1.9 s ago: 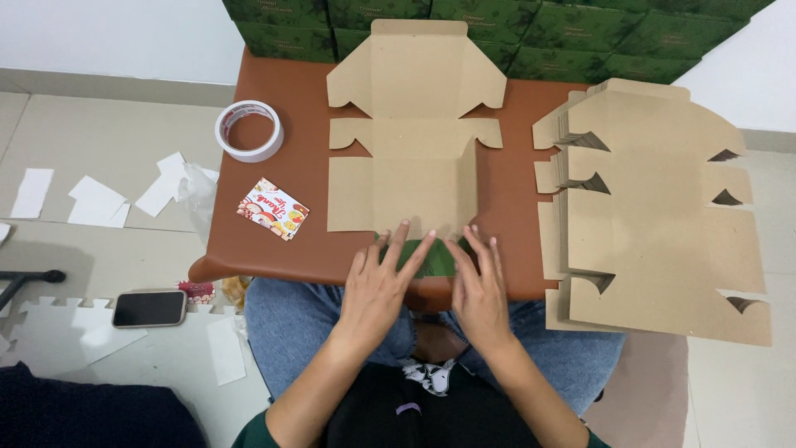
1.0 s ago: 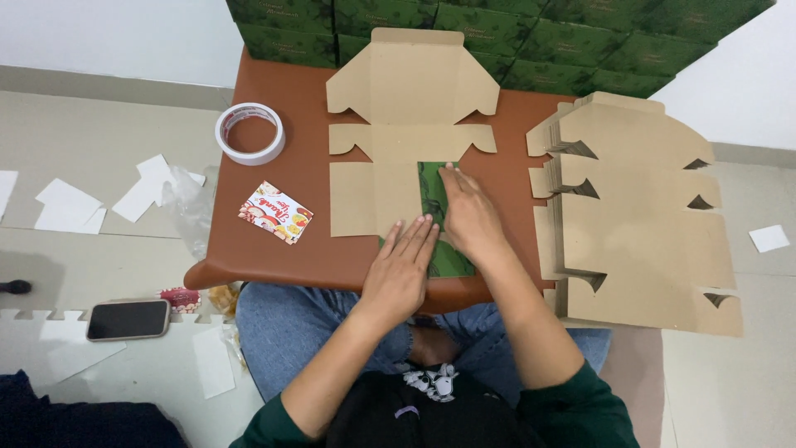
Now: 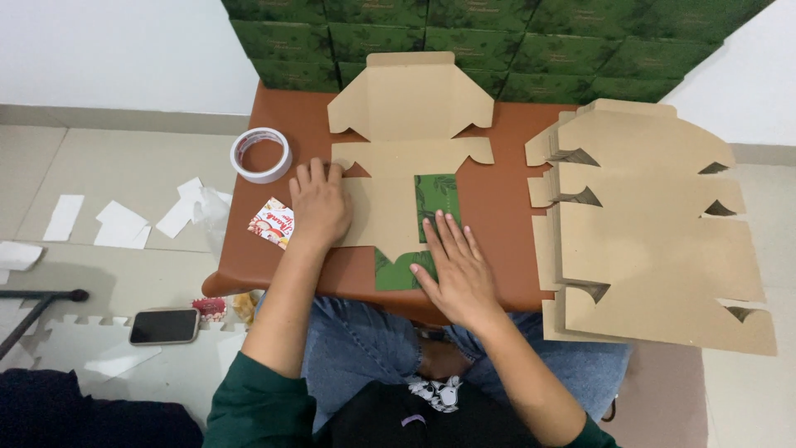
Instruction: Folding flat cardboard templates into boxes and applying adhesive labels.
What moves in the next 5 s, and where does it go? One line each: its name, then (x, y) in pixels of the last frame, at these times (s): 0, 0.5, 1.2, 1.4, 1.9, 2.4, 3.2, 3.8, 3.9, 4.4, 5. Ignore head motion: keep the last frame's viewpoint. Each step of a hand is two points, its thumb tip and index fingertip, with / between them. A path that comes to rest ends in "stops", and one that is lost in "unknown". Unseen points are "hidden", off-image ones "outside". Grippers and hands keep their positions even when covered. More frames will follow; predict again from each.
green and brown floral cardboard box (folded from template): (413, 177) (414, 177) (412, 177) (416, 201) (418, 220) stops
left hand: (342, 195)/(339, 176) (397, 251)/(369, 196) (416, 213)/(398, 177) (417, 240)/(402, 199) (427, 260)/(424, 224) (426, 260)/(424, 223) (374, 205)/(359, 176) (412, 244)/(383, 193) (411, 242)/(387, 199) (393, 194)/(364, 182) (385, 195)/(384, 166)
right hand: (413, 267)/(426, 224) (415, 269)/(426, 224) (415, 269)/(427, 226) (418, 295)/(432, 250) (457, 236)/(473, 212) (447, 218)/(453, 195) (406, 235)/(435, 190) (408, 236)/(435, 190) (409, 237)/(434, 192) (433, 207)/(439, 185) (430, 205)/(443, 174)

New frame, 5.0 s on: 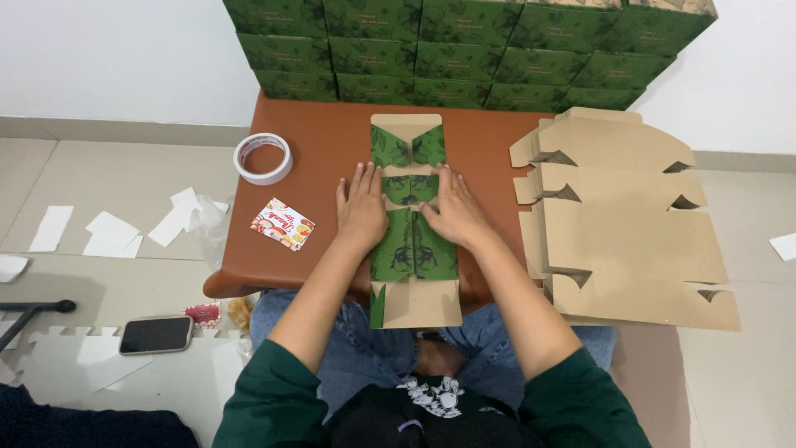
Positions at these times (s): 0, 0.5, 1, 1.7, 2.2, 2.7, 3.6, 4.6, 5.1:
green and brown floral cardboard box (folded from template): (412, 221) (415, 224) (421, 216) (416, 186) (410, 176) (403, 174) (408, 175) (420, 208) (422, 197)
left hand: (380, 196)/(378, 170) (388, 198)/(390, 155) (390, 189)/(375, 134) (395, 191)/(395, 154) (425, 215)/(430, 218) (429, 216)/(434, 218) (409, 231)/(411, 237) (394, 298)/(390, 297) (388, 275)/(384, 278)
right hand: (424, 205)/(434, 176) (418, 161)/(423, 144) (450, 130)/(459, 108) (498, 267)/(504, 262) (468, 240)/(463, 236) (455, 235)/(450, 234) (532, 212)/(528, 211) (457, 270)/(445, 266) (427, 252)/(430, 251)

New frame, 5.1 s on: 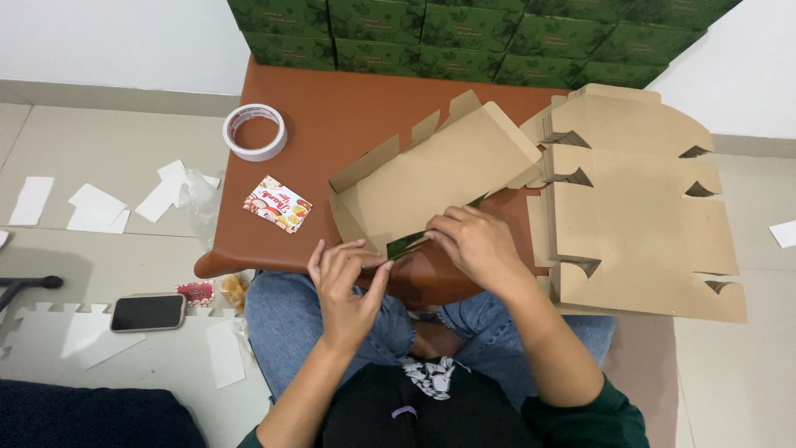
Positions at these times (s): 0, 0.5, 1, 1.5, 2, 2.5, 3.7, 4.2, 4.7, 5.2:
green and brown floral cardboard box (folded from template): (429, 178) (428, 178) (428, 176) (431, 172) (429, 168) (431, 164) (453, 160) (461, 162) (460, 163) (452, 157)
left hand: (391, 261)/(387, 264) (399, 250)/(401, 247) (401, 242)/(404, 237) (401, 242)/(407, 234) (402, 242)/(405, 237) (407, 242)/(411, 236) (385, 182)/(407, 166) (410, 194)/(411, 195) (435, 206)/(432, 207) (433, 204)/(426, 207)
right hand: (432, 236)/(435, 236) (443, 227)/(431, 232) (498, 200)/(492, 187) (465, 208)/(466, 209) (448, 214)/(448, 220) (436, 222)/(434, 232) (454, 227)/(463, 198) (459, 233)/(454, 225) (458, 235)/(453, 227) (451, 237)/(448, 230)

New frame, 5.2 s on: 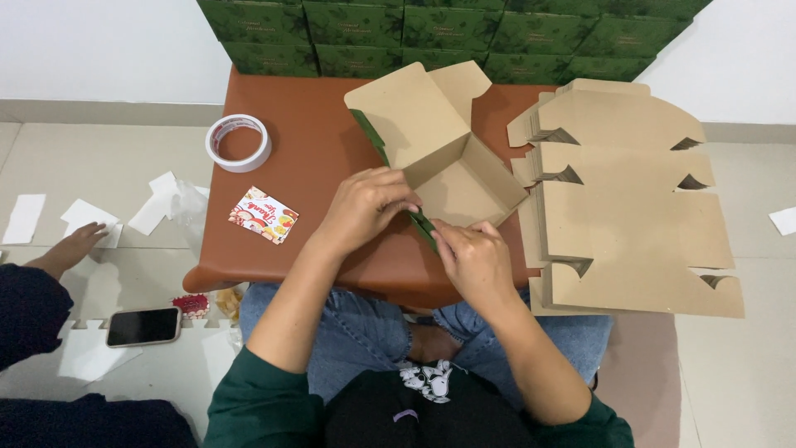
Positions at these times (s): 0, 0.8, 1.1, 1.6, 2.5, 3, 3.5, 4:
colorful thank-you sticker: (262, 215) (262, 215) (262, 215) (262, 215) (261, 208) (271, 194) (322, 186) (449, 169)
left hand: (418, 203)/(411, 207) (433, 246)/(433, 218) (400, 224)/(396, 223) (293, 212)/(294, 196) (265, 227)/(232, 191) (263, 229)/(239, 185) (334, 188)/(333, 178) (430, 171)/(426, 151)
right hand: (438, 235)/(435, 228) (488, 239)/(487, 215) (473, 231)/(459, 229) (358, 259)/(352, 246) (285, 220)/(282, 198) (302, 207)/(302, 208) (351, 186)/(355, 164) (464, 177)/(464, 171)

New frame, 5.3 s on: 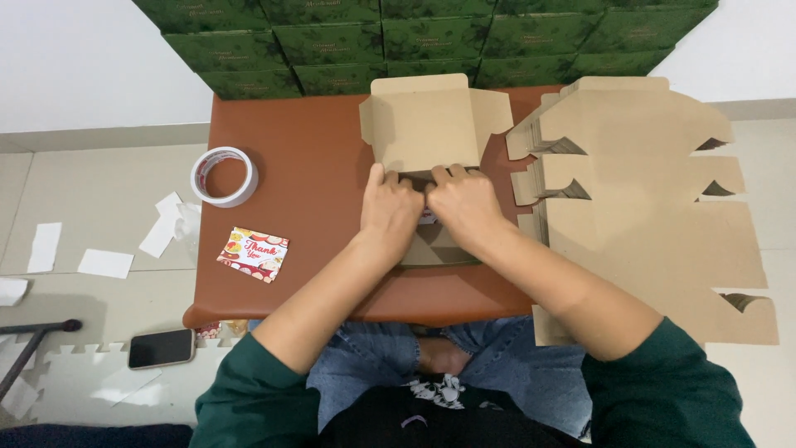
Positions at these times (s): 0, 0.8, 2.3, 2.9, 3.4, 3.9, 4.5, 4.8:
green and brown floral cardboard box (folded from template): (429, 168) (429, 172) (428, 227) (424, 230) (426, 218) (430, 217) (426, 215) (429, 210)
left hand: (403, 196)/(407, 202) (360, 125)/(363, 114) (381, 263)/(385, 246) (375, 225)/(374, 208) (380, 247)/(382, 232) (378, 239)/(379, 230) stops
right hand: (438, 184)/(440, 190) (507, 113)/(505, 110) (488, 254)/(490, 227) (490, 232)/(490, 213) (478, 261)/(480, 242) (475, 267)/(471, 262) (466, 269)/(466, 260) (472, 265)/(466, 247)

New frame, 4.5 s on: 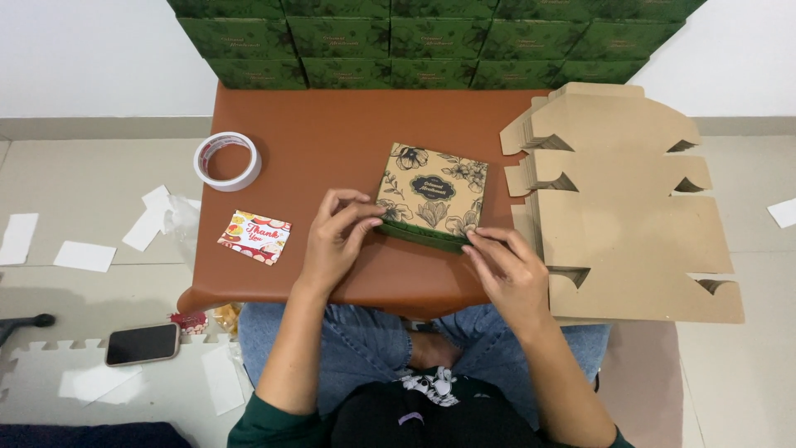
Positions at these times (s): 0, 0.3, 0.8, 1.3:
green and brown floral cardboard box (folded from template): (430, 195) (433, 190) (403, 93) outside
left hand: (378, 218)/(382, 213) (380, 219)/(388, 210) (337, 131)/(347, 119) outside
right hand: (468, 245)/(468, 236) (473, 241)/(468, 224) (467, 145)/(456, 122) outside

